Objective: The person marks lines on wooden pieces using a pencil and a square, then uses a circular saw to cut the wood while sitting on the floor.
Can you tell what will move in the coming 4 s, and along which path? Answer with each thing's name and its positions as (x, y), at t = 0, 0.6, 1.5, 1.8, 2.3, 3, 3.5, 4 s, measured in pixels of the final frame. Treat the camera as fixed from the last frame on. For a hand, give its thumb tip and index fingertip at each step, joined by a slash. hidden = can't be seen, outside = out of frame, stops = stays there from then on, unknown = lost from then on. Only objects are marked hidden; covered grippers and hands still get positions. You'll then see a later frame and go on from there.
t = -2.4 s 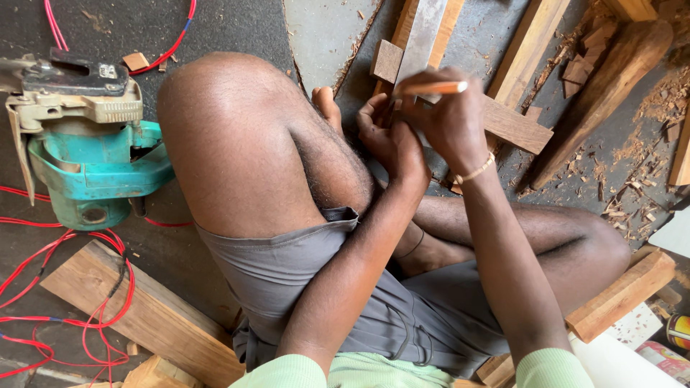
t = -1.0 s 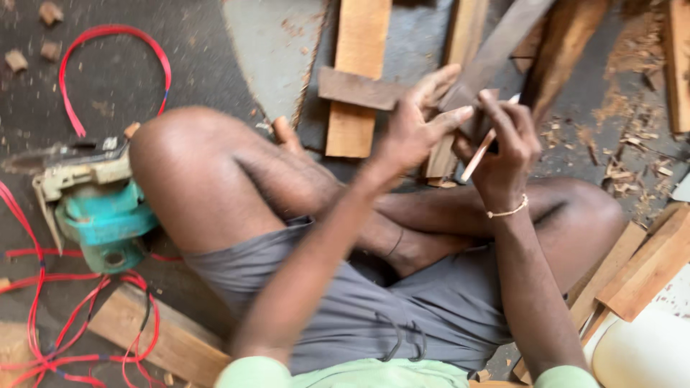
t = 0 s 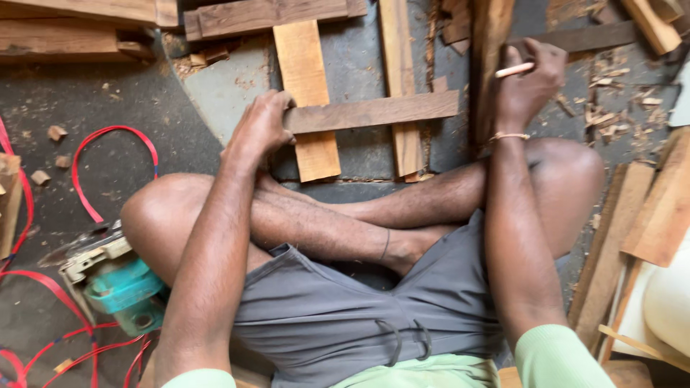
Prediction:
orange pencil: (515, 70) (522, 60) (635, 61) (610, 51) (312, 145) (395, 120) (343, 113) (335, 115)
metal try square: (577, 41) (508, 93) stops
narrow light wooden strip: (649, 22) (649, 22) (608, 23) (543, 45) (292, 97) (297, 114) stops
left hand: (291, 134)/(292, 107) (296, 116)/(297, 84) (292, 135)/(283, 119) (290, 131)/(279, 108) (303, 140)/(291, 80) (297, 153)/(294, 83) (301, 150)/(284, 82) (299, 149)/(286, 81)
right hand: (507, 54)/(523, 46) (533, 47)/(545, 16) (606, 66)/(642, 48) (570, 72)/(569, 76) (303, 157)/(322, 141) (399, 102)/(369, 110) (327, 105)/(321, 96) (321, 110)/(316, 101)

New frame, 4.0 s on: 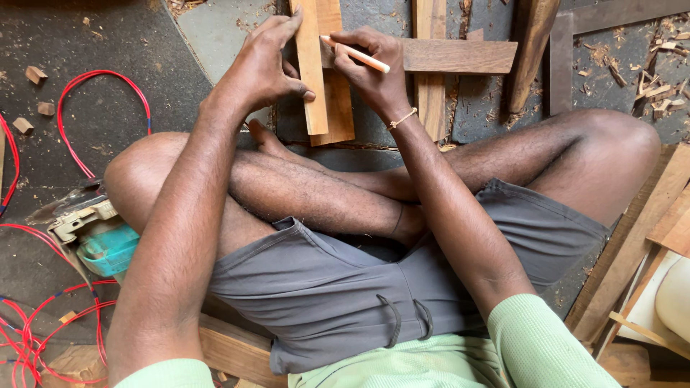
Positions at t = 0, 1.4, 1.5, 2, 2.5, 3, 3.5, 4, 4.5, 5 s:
orange pencil: (356, 55) (352, 85) (357, 100) (351, 92) (439, 43) (426, 76) (428, 73) (383, 72) (369, 86) (372, 80)
dark brown wooden plank: (418, 55) (418, 55) (418, 55) (418, 55) (406, 65) (410, 87) (410, 72) (417, 66) stops
narrow light wooden strip: (309, 58) (310, 57) (310, 57) (309, 59) (313, 60) (287, 48) (312, 72) (311, 73) (316, 82) (319, 80)
left hand: (312, 95)/(300, 8) (315, 99)/(299, 13) (315, 97)/(300, 12) (313, 95)/(300, 12) (307, 51)/outside (272, 15)/outside (302, 62)/(302, 37) (313, 84)/(299, 41) (319, 85)/(302, 41) (318, 82)/(298, 35)
right hand: (340, 48)/(334, 36) (338, 75)/(334, 77) (340, 88)/(337, 88) (336, 80)/(334, 74) (411, 79)/(409, 40) (412, 87)/(414, 89) (394, 111)/(407, 91) (368, 66)/(354, 49) (348, 74)/(352, 76) (352, 71)/(355, 70)

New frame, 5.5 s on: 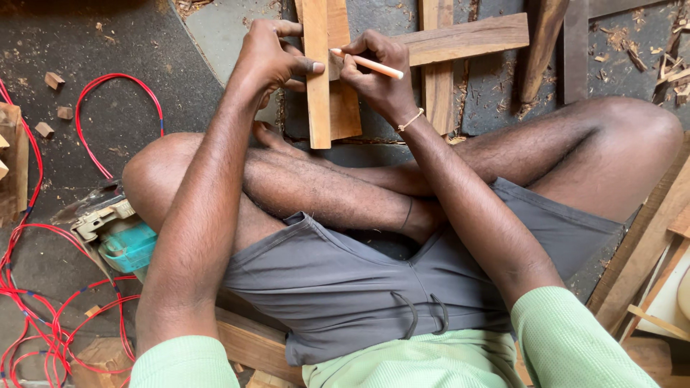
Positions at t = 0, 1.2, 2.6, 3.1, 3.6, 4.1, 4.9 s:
orange pencil: (368, 64) (364, 64) (368, 113) (396, 101) (487, 27) (466, 32) (450, 35)
dark brown wooden plank: (420, 47) (420, 47) (420, 47) (420, 47) (389, 49) (337, 46) (367, 47)
narrow light wooden strip: (317, 65) (315, 69) (314, 69) (313, 59) (321, 53) (412, 48) (401, 45)
left hand: (318, 68)/(303, 29) (316, 67)/(306, 31) (316, 64)/(303, 29) (312, 54)/(301, 26) (319, 41)/outside (413, 51)/outside (404, 87)/outside
right hand: (346, 53)/(351, 55) (342, 55)/(347, 57) (348, 96)/(348, 100) (387, 90)/(376, 90) (457, 50)/(464, 30) (436, 61)/(447, 28) (436, 66)/(432, 25)

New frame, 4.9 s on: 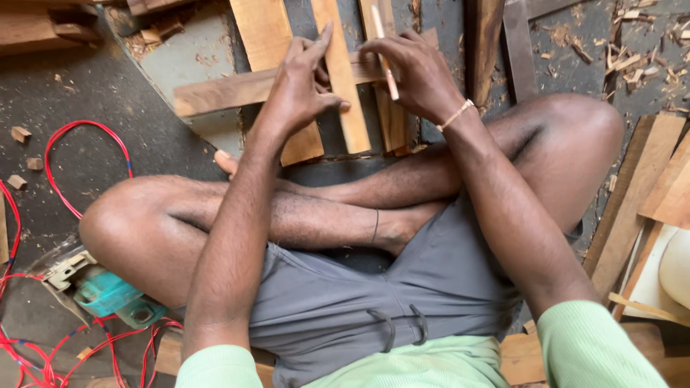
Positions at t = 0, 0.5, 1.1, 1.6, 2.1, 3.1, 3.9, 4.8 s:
orange pencil: (385, 54) (389, 54) (417, 45) (403, 55) (401, 59) (400, 59) (398, 69) (413, 94)
dark brown wooden plank: (307, 78) (304, 77) (291, 79) stops
narrow light wooden strip: (340, 70) (347, 73) (353, 70) (355, 73) stops
left hand: (351, 109)/(332, 21) (353, 122)/(341, 23) (361, 117)/(346, 16) (363, 118)/(347, 21) stops
right hand: (379, 84)/(365, 47) (374, 78)/(370, 47) (407, 27)/(396, 34) (385, 51)/(385, 44) (383, 54)/(382, 48) (378, 53)/(385, 53) (379, 65)/(385, 67) (395, 83)/(392, 79)

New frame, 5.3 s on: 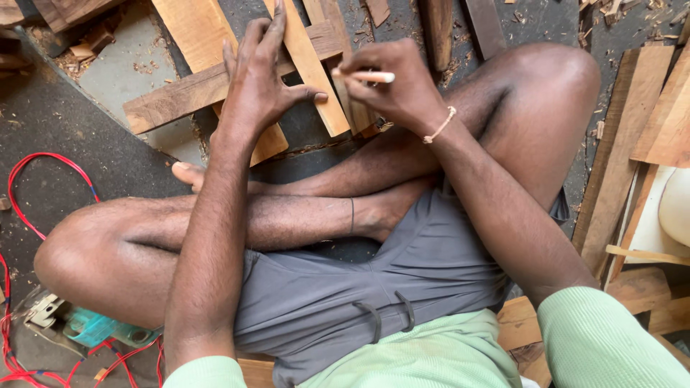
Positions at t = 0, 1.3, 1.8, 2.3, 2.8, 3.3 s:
orange pencil: (364, 75) outside (441, 62) (536, 112) (601, 146) hidden
dark brown wooden plank: (235, 78) (235, 78) (235, 78) (210, 70) (216, 60) outside
narrow light wooden strip: (307, 60) (249, 21) outside (679, 99) (593, 135) (616, 162)
left hand: (326, 103)/(281, 4) outside (220, 8)/outside (273, 80)/(252, 20) (254, 77)/(239, 21) outside
right hand: (343, 65)/(338, 60) (286, 31)/outside outside (658, 74)/outside (576, 164)/(610, 142) (626, 168)/outside

